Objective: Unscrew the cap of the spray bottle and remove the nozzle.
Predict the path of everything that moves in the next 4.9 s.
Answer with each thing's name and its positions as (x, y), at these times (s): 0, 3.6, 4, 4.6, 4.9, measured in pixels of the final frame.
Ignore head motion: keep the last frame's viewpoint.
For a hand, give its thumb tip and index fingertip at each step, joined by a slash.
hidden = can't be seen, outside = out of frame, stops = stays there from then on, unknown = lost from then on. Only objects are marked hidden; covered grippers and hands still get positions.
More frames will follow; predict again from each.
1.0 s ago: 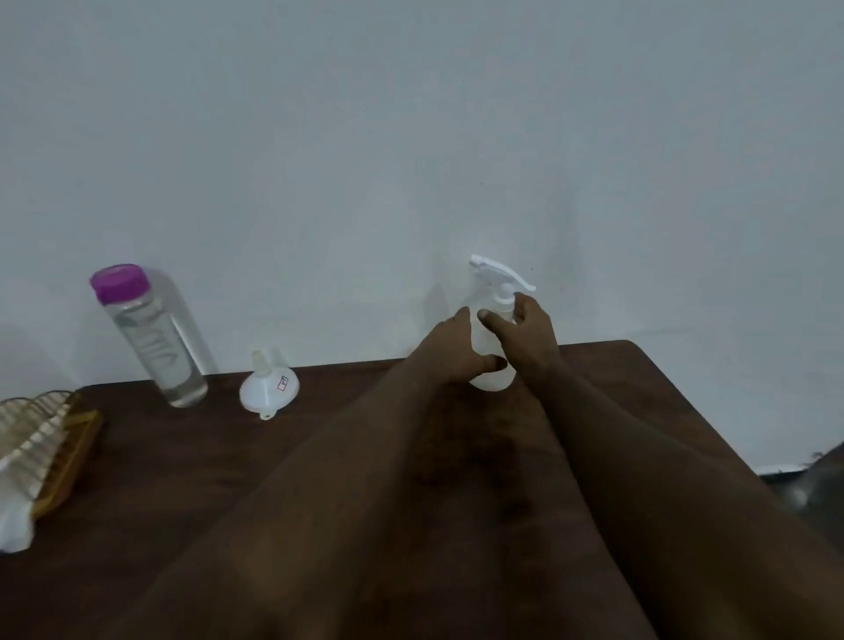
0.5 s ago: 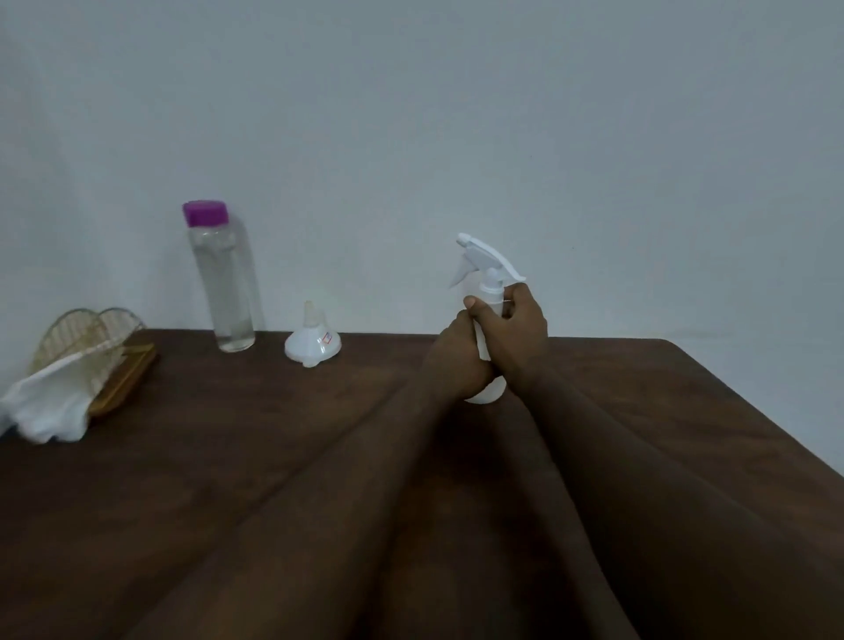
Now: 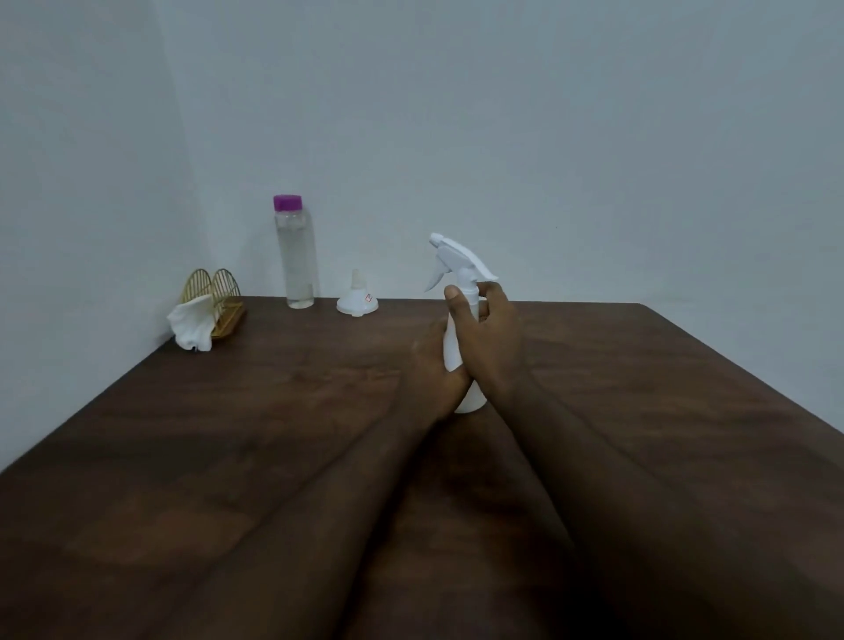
translucent white spray bottle: (462, 363) hidden (452, 388) stops
right hand: (453, 285)/(462, 290) (436, 314)/(464, 299) (432, 312)/(471, 286) (441, 307)/(462, 255) (431, 299)/(460, 258)

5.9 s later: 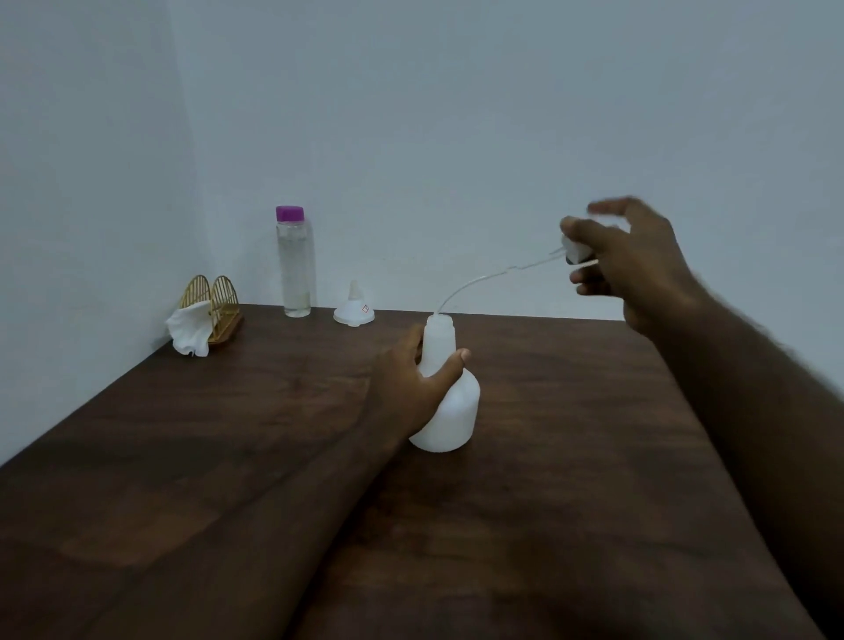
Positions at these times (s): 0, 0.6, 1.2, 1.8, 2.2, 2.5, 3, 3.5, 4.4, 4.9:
translucent white spray bottle: (443, 393) (384, 333) (389, 335) (390, 336) (396, 339) (397, 342) (410, 352) (438, 385) (438, 385) (432, 379)
white spray nozzle with tube: (584, 243) (575, 348) (592, 350) (598, 350) (593, 355) (585, 361) (628, 332) (681, 413) (662, 437) (662, 437)
left hand: (465, 350)/(446, 348) (427, 332)/(411, 306) (424, 339)/(414, 311) (429, 340)/(413, 313) (431, 342)/(416, 316) (432, 344)/(418, 319) (437, 340)/(416, 318) (461, 345)/(433, 344) (456, 351)/(430, 343) (348, 345)/(340, 361)
right hand: (565, 220)/(582, 213) (574, 345)/(560, 339) (586, 351)/(572, 339) (607, 340)/(580, 344) (661, 324)/(573, 340) (656, 324)/(567, 339) (629, 340)/(617, 316) (658, 396)/(651, 400) (596, 413)/(604, 416) (327, 415)/(328, 407)

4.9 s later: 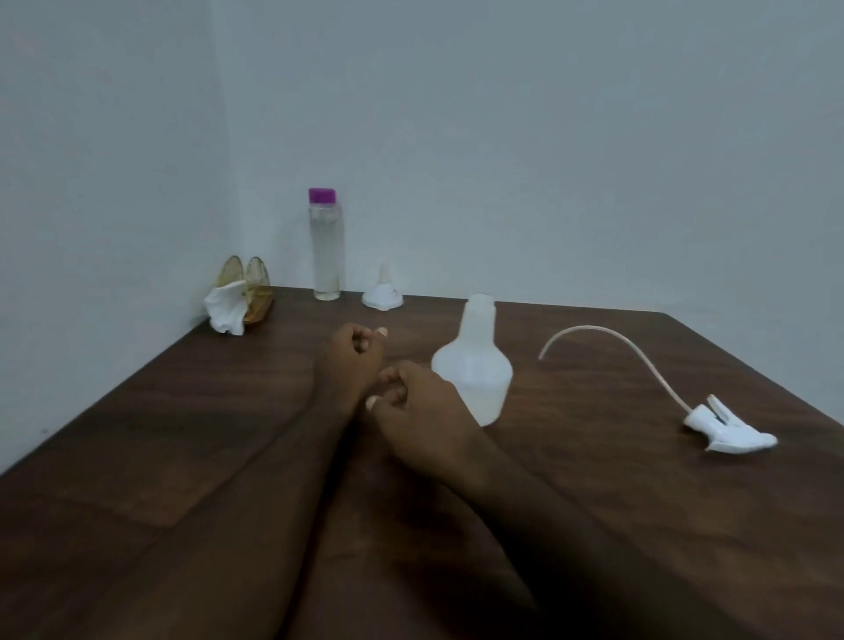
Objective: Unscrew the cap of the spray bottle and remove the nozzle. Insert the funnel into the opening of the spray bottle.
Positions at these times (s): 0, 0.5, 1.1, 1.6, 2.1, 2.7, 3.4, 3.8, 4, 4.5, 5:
white plastic funnel: (382, 294) (382, 294) (382, 285) (376, 280) (364, 271) (518, 250) (501, 263) (467, 262) (470, 264) (478, 270) (479, 271)
left hand: (385, 327)/(376, 342) (345, 327)/(344, 328) (354, 323)/(346, 317) (338, 332)/(338, 313) (315, 305)/(338, 318) (504, 356)/(455, 321) (487, 354)/(443, 327) (489, 354)/(447, 326) (488, 354)/(447, 326) (486, 349)/(449, 330) (479, 346)/(452, 333)
right hand: (370, 394)/(370, 386) (338, 315)/(367, 319) (355, 294)/(399, 287) unknown

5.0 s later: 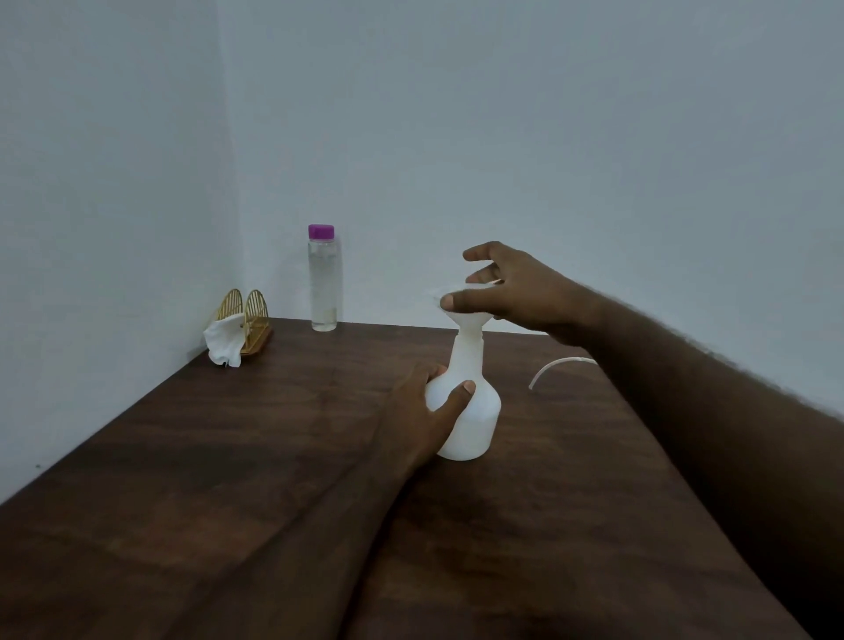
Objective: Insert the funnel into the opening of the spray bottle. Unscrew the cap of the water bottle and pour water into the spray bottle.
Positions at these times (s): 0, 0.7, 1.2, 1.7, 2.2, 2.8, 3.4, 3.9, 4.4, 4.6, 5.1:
clear water bottle: (323, 284) (323, 284) (323, 284) (323, 284) (325, 289) (328, 347) (426, 431) (431, 432) stops
purple bottle cap: (322, 231) (322, 231) (322, 231) (322, 231) (320, 234) (326, 266) (437, 319) (445, 315) (455, 322) (455, 320) (459, 326)
right hand: (443, 301)/(462, 257) (441, 273)/(453, 296) (305, 360)/(340, 333) (300, 289)/(336, 277) (304, 265)/(335, 259) (303, 316)/(342, 303) (402, 413)/(405, 374) (406, 411)/(407, 387) (390, 400)/(421, 354) stops

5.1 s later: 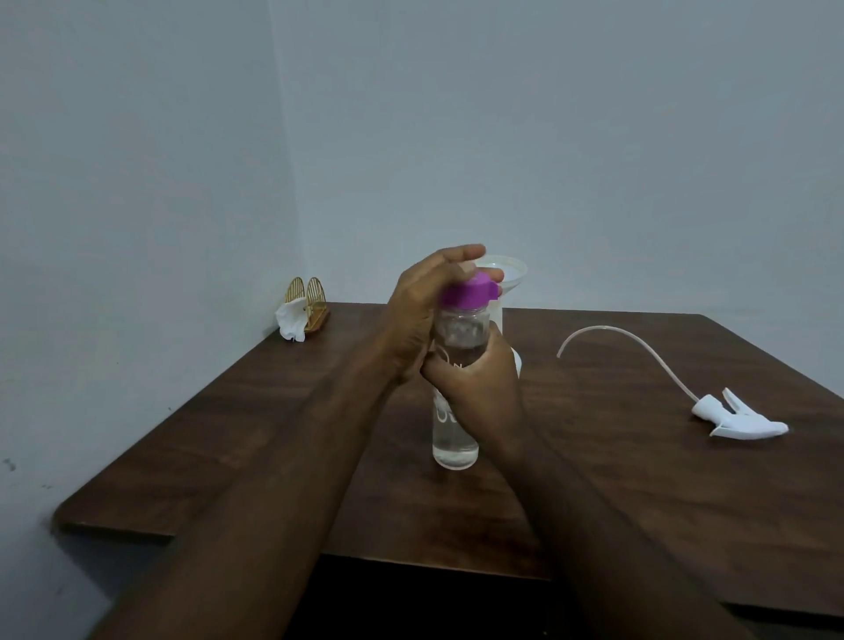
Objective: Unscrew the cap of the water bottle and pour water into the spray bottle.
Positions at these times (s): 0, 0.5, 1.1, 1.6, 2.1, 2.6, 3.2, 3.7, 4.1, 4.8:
purple bottle cap: (468, 290) (464, 291) (463, 288) (462, 287) (463, 285) (463, 286) (463, 282) (461, 285) (469, 285) (456, 238)
left hand: (467, 264)/(478, 254) (470, 253)/(467, 250) (427, 249)/(441, 260) (431, 258)/(438, 257) (492, 284)/(451, 246) (493, 288)/(459, 248) (488, 301)/(449, 255) (486, 304)/(454, 262) (439, 277)/(436, 250) (461, 224)/(432, 221)
right hand: (423, 351)/(447, 316) (419, 348)/(447, 312) (424, 354)/(447, 321) (424, 359)/(447, 325) (420, 346)/(455, 305) (418, 349)/(456, 308) (544, 262)/(572, 130) (503, 323)/(455, 257) (434, 363)/(476, 282) (437, 361)/(472, 294)

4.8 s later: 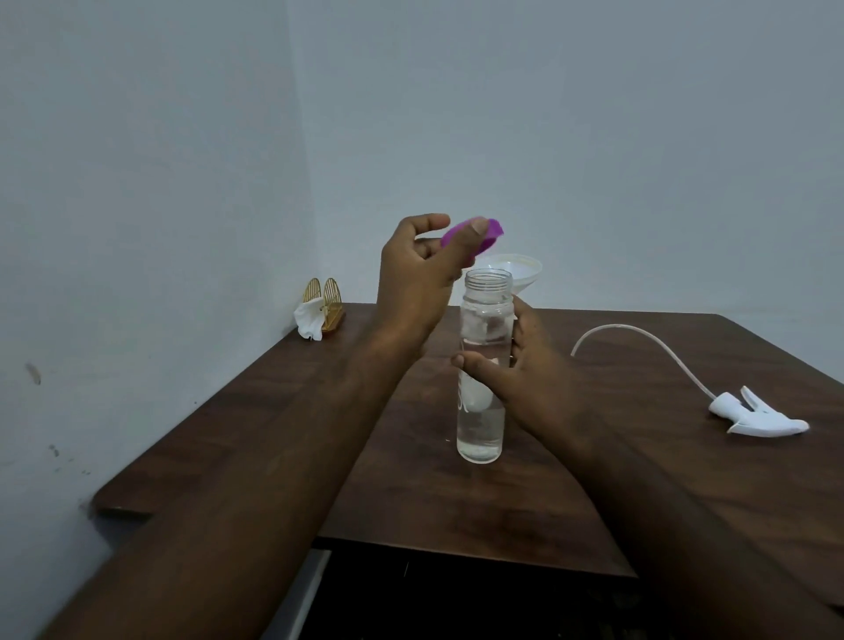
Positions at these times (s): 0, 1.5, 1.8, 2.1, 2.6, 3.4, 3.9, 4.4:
clear water bottle: (484, 373) (454, 367) (459, 366) (524, 367) (598, 327) (624, 298) (618, 288) (622, 281)
purple bottle cap: (473, 236) (348, 379) stops
left hand: (478, 223)/(450, 221) (371, 379)/(328, 368) (344, 344)/(337, 353) (443, 278)/(440, 312) (470, 255)/(471, 282) (479, 259)/(474, 269) stops
right hand: (455, 356)/(488, 291) (430, 355)/(449, 330) (432, 365)/(453, 345) (493, 356)/(514, 334) (564, 322)/(583, 302) (588, 306)/(590, 246) (584, 301)/(578, 240) (589, 293)/(574, 229)

